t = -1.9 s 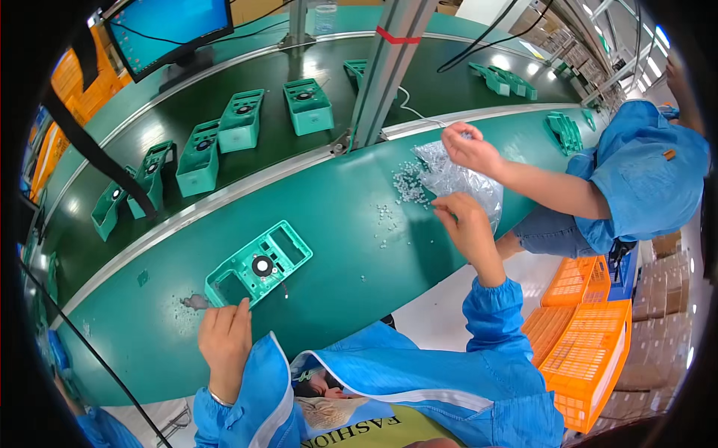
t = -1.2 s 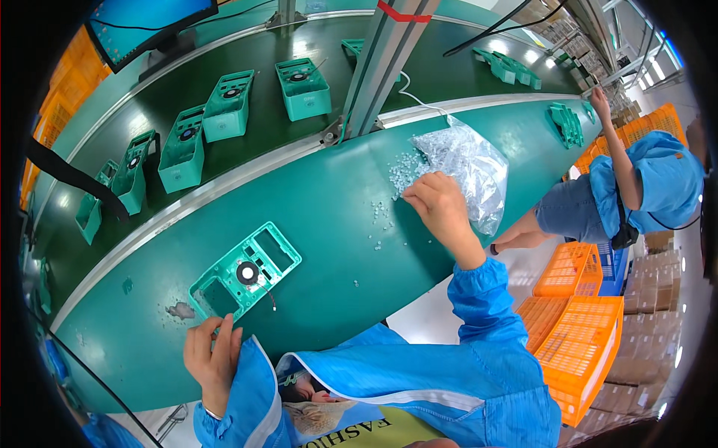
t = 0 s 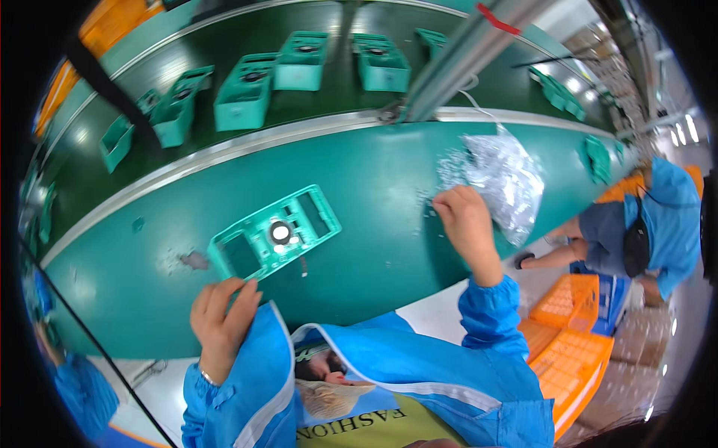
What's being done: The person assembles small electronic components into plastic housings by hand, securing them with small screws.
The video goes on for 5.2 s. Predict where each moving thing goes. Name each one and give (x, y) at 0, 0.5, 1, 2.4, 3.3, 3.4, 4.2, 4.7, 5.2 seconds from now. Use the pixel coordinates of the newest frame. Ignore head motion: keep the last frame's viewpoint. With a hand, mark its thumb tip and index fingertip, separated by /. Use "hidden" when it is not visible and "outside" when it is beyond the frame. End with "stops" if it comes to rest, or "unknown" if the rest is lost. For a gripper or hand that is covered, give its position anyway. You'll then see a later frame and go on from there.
right hand: (437, 207)/(439, 205) (438, 210)/(442, 206) (443, 210)/(445, 207) (444, 204)/(446, 202) (306, 256)/(300, 248) (304, 261)/(298, 254) (306, 259)/(298, 256) (301, 258)/(296, 254) (441, 190)/(443, 187)

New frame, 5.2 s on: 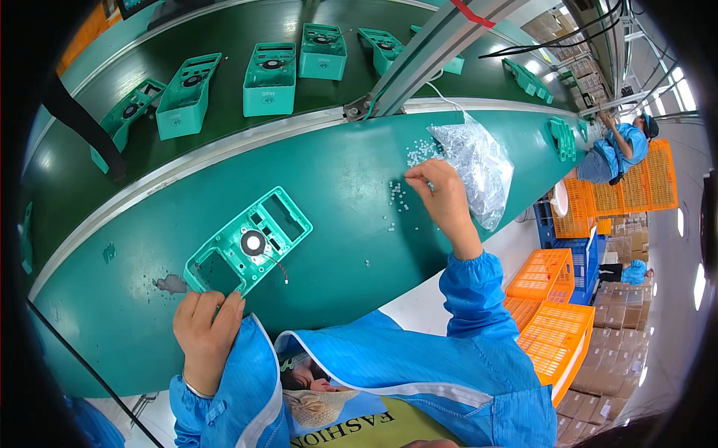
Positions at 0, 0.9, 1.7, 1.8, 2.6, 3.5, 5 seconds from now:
green plastic housing with speaker: (248, 244) (243, 247) (242, 254) (242, 255) (242, 257) (58, 189) (94, 151)
left hand: (235, 305)/(234, 295) (236, 306)/(235, 296) (254, 307)/(250, 298) (254, 307)/(251, 299) (256, 306)/(254, 295) (78, 193)/(75, 194) (207, 315)/(202, 308)
right hand: (408, 182)/(410, 178) (408, 185)/(406, 183) (267, 210)/(266, 205) (267, 210)/(266, 206) (278, 230)/(264, 215) (295, 233)/(273, 210) (429, 192)/(432, 188)

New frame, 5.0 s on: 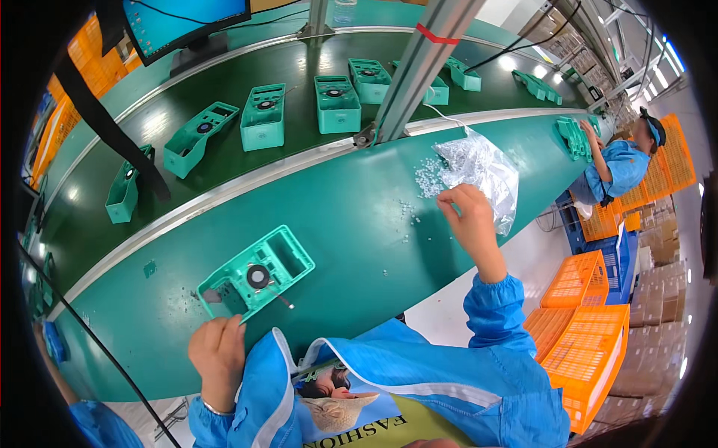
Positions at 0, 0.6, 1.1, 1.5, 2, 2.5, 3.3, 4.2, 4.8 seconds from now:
green plastic housing with speaker: (256, 276) (278, 272) (278, 270) (279, 273) (278, 275) (275, 278) (271, 274) (281, 270) (281, 270)
left hand: (237, 328)/(232, 321) (259, 322)/(258, 312) (260, 321)/(259, 311) (264, 325)/(263, 309) (276, 321)/(273, 309) (280, 322)/(276, 314) (274, 320)/(271, 310) (264, 320)/(262, 311) (267, 319)/(262, 311)
right hand: (438, 205)/(440, 201) (409, 204)/(409, 201) (412, 205)/(412, 202) (407, 210)/(405, 207) (310, 237)/(305, 233) (302, 241)/(302, 238) (294, 264)/(297, 257) (462, 178)/(463, 167) (447, 170)/(460, 164)

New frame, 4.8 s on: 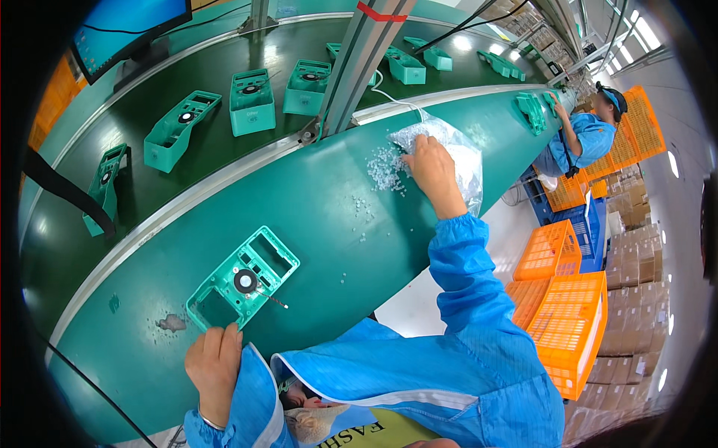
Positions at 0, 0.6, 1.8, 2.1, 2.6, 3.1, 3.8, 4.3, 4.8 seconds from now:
right hand: (404, 157)/(417, 150) (390, 161)/(393, 147) (309, 233)/(303, 191) (341, 221)/(337, 177) (370, 170)/(370, 164) (355, 160)/(355, 159) stops

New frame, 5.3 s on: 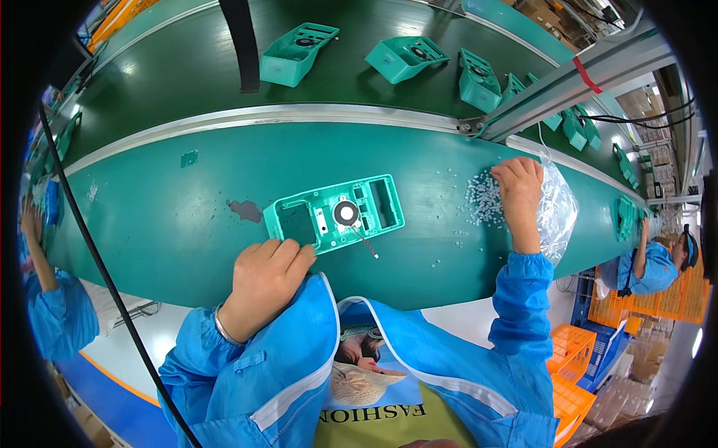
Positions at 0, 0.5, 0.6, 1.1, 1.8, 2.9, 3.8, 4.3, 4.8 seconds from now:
green plastic housing with speaker: (334, 215) (333, 214) (333, 215) (330, 219) (325, 222) (327, 219) (232, 68) (275, 56) (275, 56)
left hand: (302, 264)/(307, 252) (301, 264)/(305, 253) (302, 265)/(306, 252) (306, 263)/(309, 252) (301, 269)/(310, 253) (304, 266)/(313, 250) (223, 93)/(218, 98) (149, 104)/(141, 93) (90, 134)/(85, 132)
right hand: (496, 175)/(496, 173) (492, 175)/(494, 173) (472, 186)/(475, 183) (357, 242)/(354, 235) (358, 243)/(352, 237) (352, 238)/(350, 235) (406, 247)/(405, 235) (403, 246)/(398, 230) (378, 244)/(375, 232)

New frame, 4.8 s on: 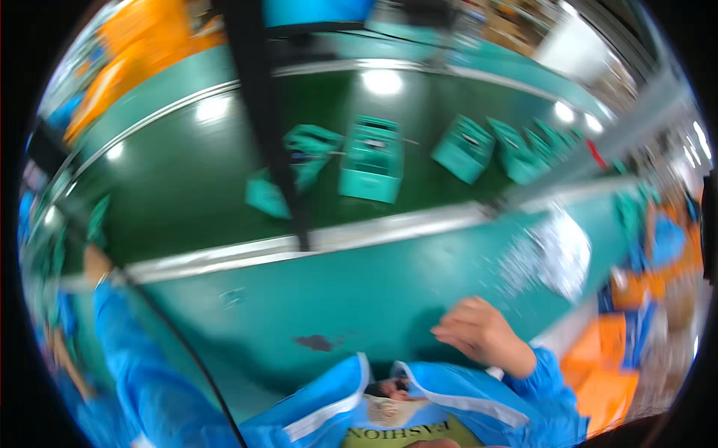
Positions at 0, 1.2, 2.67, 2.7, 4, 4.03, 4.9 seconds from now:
green plastic housing with speaker: (98, 221) (406, 346) (402, 363) stops
left hand: (104, 240)/(97, 236) (346, 386)/(357, 379) (381, 388)/(388, 376) stops
right hand: (439, 343)/(436, 336) (502, 242)/(504, 239) (427, 313)/(430, 310) (428, 313)/(431, 310) (425, 306)/(425, 303) (425, 306)/(425, 302) (440, 289)/(437, 283)

